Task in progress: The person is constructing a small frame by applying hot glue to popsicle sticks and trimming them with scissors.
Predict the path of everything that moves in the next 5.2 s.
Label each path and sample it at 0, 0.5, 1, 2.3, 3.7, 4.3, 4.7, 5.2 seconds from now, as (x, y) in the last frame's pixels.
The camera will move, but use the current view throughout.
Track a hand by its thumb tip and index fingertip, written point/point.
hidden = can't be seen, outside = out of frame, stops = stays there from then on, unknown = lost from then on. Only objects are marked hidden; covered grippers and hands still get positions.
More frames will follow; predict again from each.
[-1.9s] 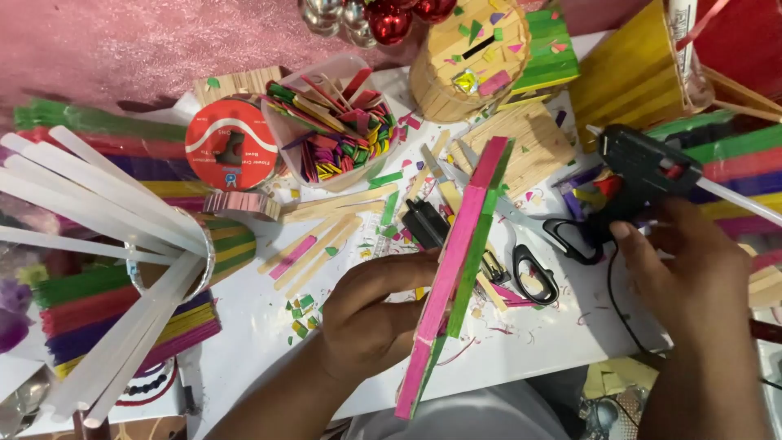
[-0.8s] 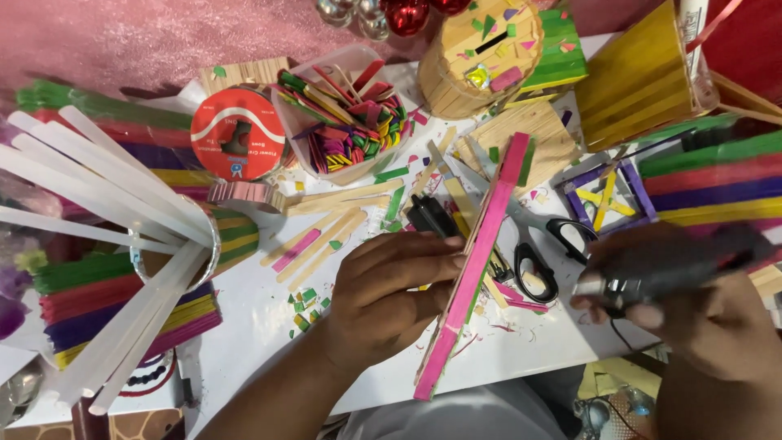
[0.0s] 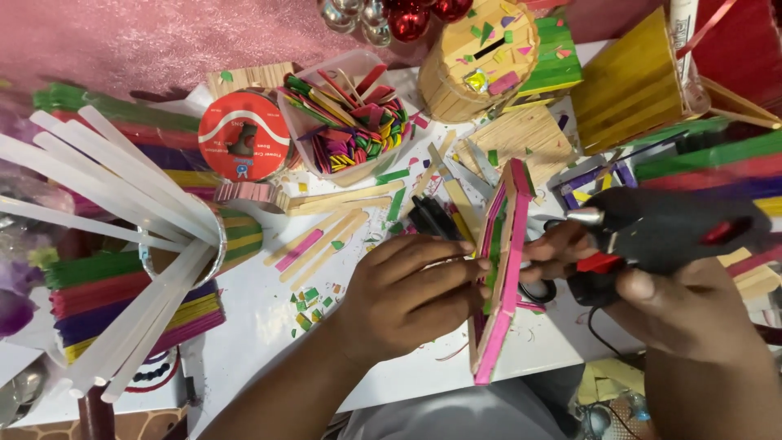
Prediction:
black hot glue gun: (666, 232) (655, 232) (597, 250) (550, 270) (545, 266) (548, 264) (552, 259) (555, 259)
pink and green popsicle stick frame: (500, 269) (509, 247) (496, 231) (449, 227) stops
short light green stick piece: (494, 253) (502, 245) (463, 224) hidden hidden hidden hidden hidden
left hand: (483, 289)/(471, 295) (484, 281)/(488, 283) (502, 309)/(467, 295) (442, 252)/(414, 275) stops
right hand: (617, 272)/(568, 223) (611, 277)/(560, 234) (566, 295)/(523, 249) (553, 299)/(546, 271) (550, 302)/(551, 251) (550, 296)/(555, 257) (556, 294)/(569, 248) (549, 287)/(548, 250)

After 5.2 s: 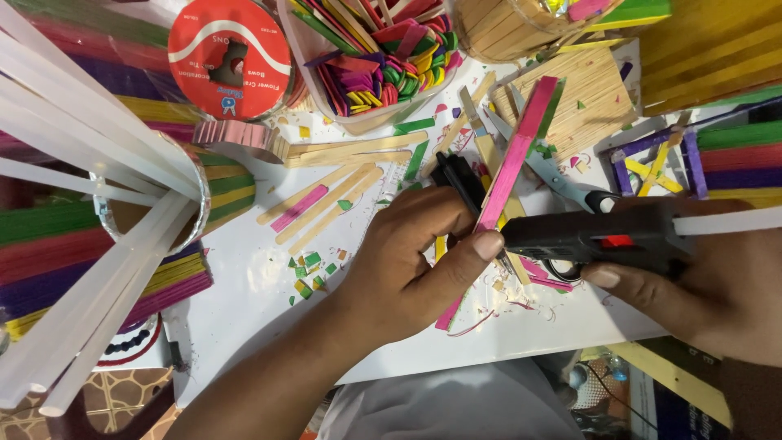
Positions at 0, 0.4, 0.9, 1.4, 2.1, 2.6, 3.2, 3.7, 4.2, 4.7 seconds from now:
black hot glue gun: (599, 238) (584, 246) (592, 238) (596, 233) (609, 215) (619, 199) (630, 186) (637, 172) (637, 175) (633, 185)
right hand: (591, 271)/(589, 226) (589, 280)/(598, 239) (591, 275)/(611, 232) (592, 278)/(635, 261) (608, 265)/(688, 298) (612, 245)/(663, 260) (619, 229)/(680, 261) (622, 219)/(700, 269) (623, 218)/(680, 250) (622, 229)/(663, 257)

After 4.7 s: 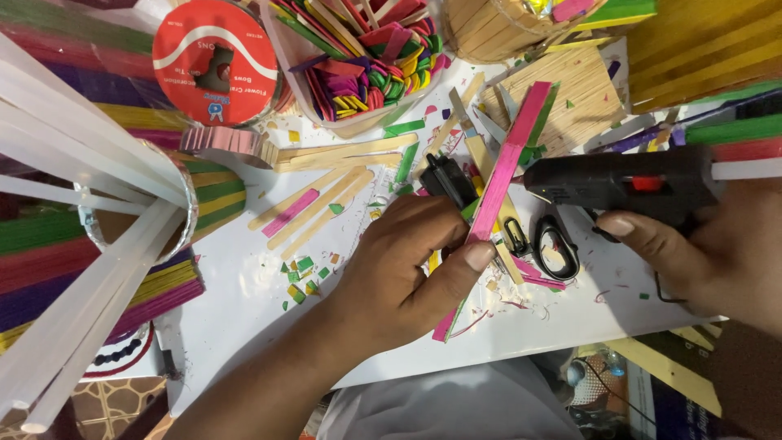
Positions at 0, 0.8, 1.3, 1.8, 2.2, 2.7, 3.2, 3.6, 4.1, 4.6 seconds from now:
black hot glue gun: (623, 183) (587, 247) (582, 242) (583, 242) (584, 241) (588, 238) (589, 233) (594, 230) (603, 221) (621, 203)
pink and green popsicle stick frame: (492, 209) (484, 191) (482, 190) (481, 188) (481, 188) (484, 189) (484, 190) (485, 190) (486, 194) (490, 196)
left hand: (483, 248)/(445, 266) (467, 239)/(439, 258) (467, 239)/(442, 257) (464, 241)/(442, 260) (462, 241)/(438, 262) (466, 243)/(441, 261) (467, 243)/(441, 261) (468, 244)/(439, 263) (470, 248)/(449, 262) (472, 250)/(451, 264)
right hand: (613, 227)/(654, 254) (595, 274)/(574, 245) (593, 274)/(604, 281) (603, 280)/(609, 282) (602, 279)/(616, 286) (605, 277)/(610, 254) (608, 275)/(602, 226) (609, 268)/(603, 222) (613, 255)/(660, 299) (620, 240)/(654, 271)

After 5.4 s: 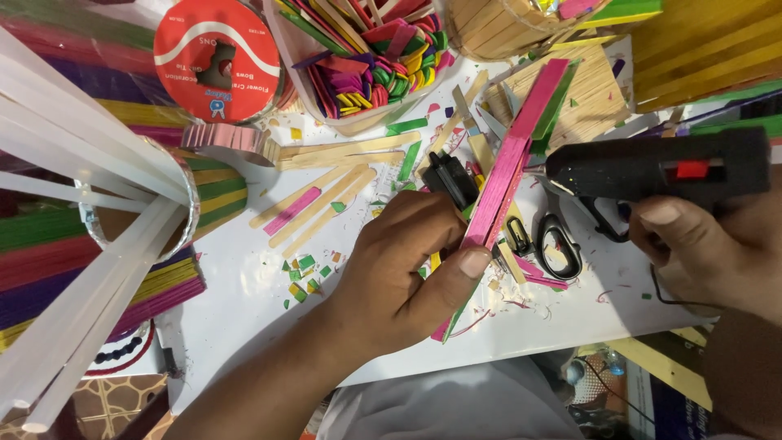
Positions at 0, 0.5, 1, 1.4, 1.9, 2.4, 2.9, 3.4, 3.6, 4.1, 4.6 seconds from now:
black hot glue gun: (660, 169) (669, 162) (682, 163) (771, 142) (710, 144) (718, 131) stops
pink and green popsicle stick frame: (501, 198) (502, 199) (500, 200) (483, 153) (454, 134) (381, 136) (408, 129) (464, 144) (476, 162) (498, 235) (497, 259)
short light green stick piece: hidden hidden hidden (503, 195) (490, 208) (481, 210) (469, 217) (539, 202) (559, 202) (561, 257) (534, 218)
left hand: (479, 252)/(454, 267) (477, 253)/(458, 268) (477, 255)/(453, 267) (458, 235)/(459, 237) (454, 242)/(441, 210) (400, 283)/(342, 158) (414, 268)/(366, 154) (443, 273)/(423, 163) (473, 280)/(443, 158) (519, 323)/(465, 131) (525, 331)/(499, 200)
right hand: (640, 193)/(651, 247) (638, 191)/(655, 246) (646, 193)/(660, 241) (778, 178)/outside (675, 179)/(689, 181) (594, 240)/(615, 243) (494, 218)/(483, 205) (559, 226)/(551, 224) (580, 238)/(569, 227) (598, 233)/(580, 217) (578, 243)/(615, 239)

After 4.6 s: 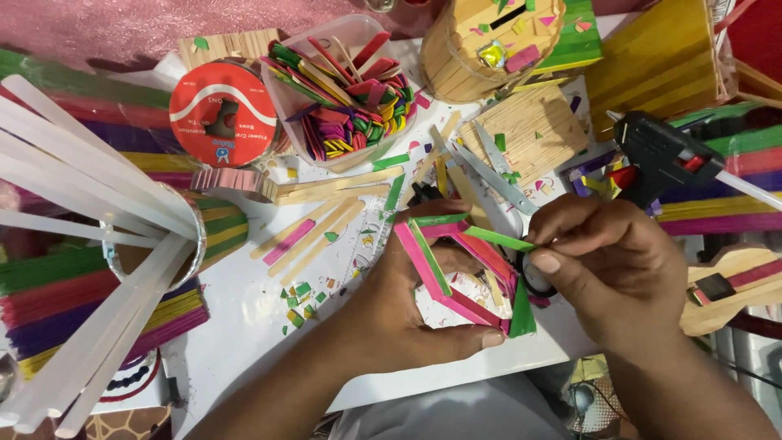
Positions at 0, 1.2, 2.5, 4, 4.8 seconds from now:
pink and green popsicle stick frame: (464, 276) (466, 256) (468, 254) (497, 292) (499, 295)
short light green stick piece: (500, 240) (485, 230) (482, 226) hidden hidden
left hand: (494, 341)/(461, 224) (492, 333)/(462, 198) (493, 328)/(469, 202) (500, 360)/(506, 239) (505, 362)/(509, 254)
right hand: (540, 260)/(569, 255) (510, 260)/(508, 236) (503, 261)/(504, 238) (511, 266)/(511, 250) (519, 264)/(515, 253)

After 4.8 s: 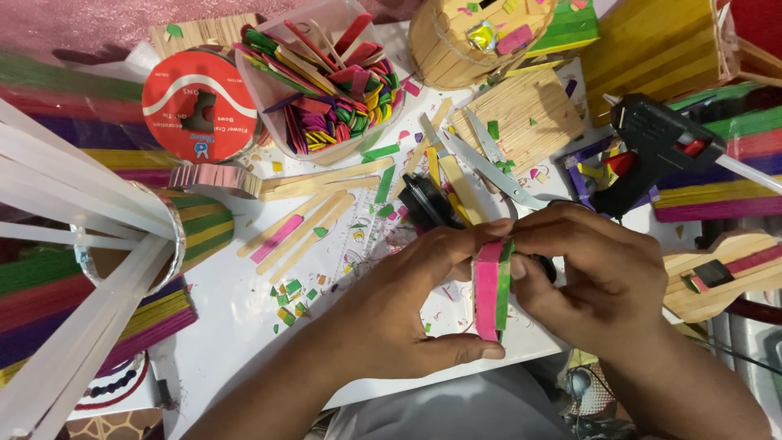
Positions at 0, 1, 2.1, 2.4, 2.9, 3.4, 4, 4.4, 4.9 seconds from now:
pink and green popsicle stick frame: (494, 290) (513, 303) (443, 290) (435, 279) (444, 311) (492, 253) (469, 235) stops
short light green stick piece: hidden hidden (471, 261) (461, 248) hidden hidden hidden hidden hidden
left hand: (500, 359)/(504, 247) (464, 324)/(495, 237) (467, 269)/(460, 227) (451, 261)/(437, 226) (442, 304)/(444, 286) (474, 299)/(466, 312) (457, 264)/(452, 233) (467, 261)/(463, 245) (471, 262)/(463, 247)
right hand: (513, 258)/(509, 246) (520, 270)/(514, 253) (519, 266)/(489, 223) (626, 190)/(596, 216) (585, 204)/(563, 216) (518, 261)/(502, 255) (487, 276)/(481, 254) (489, 264)/(479, 258) (489, 262)/(480, 258)

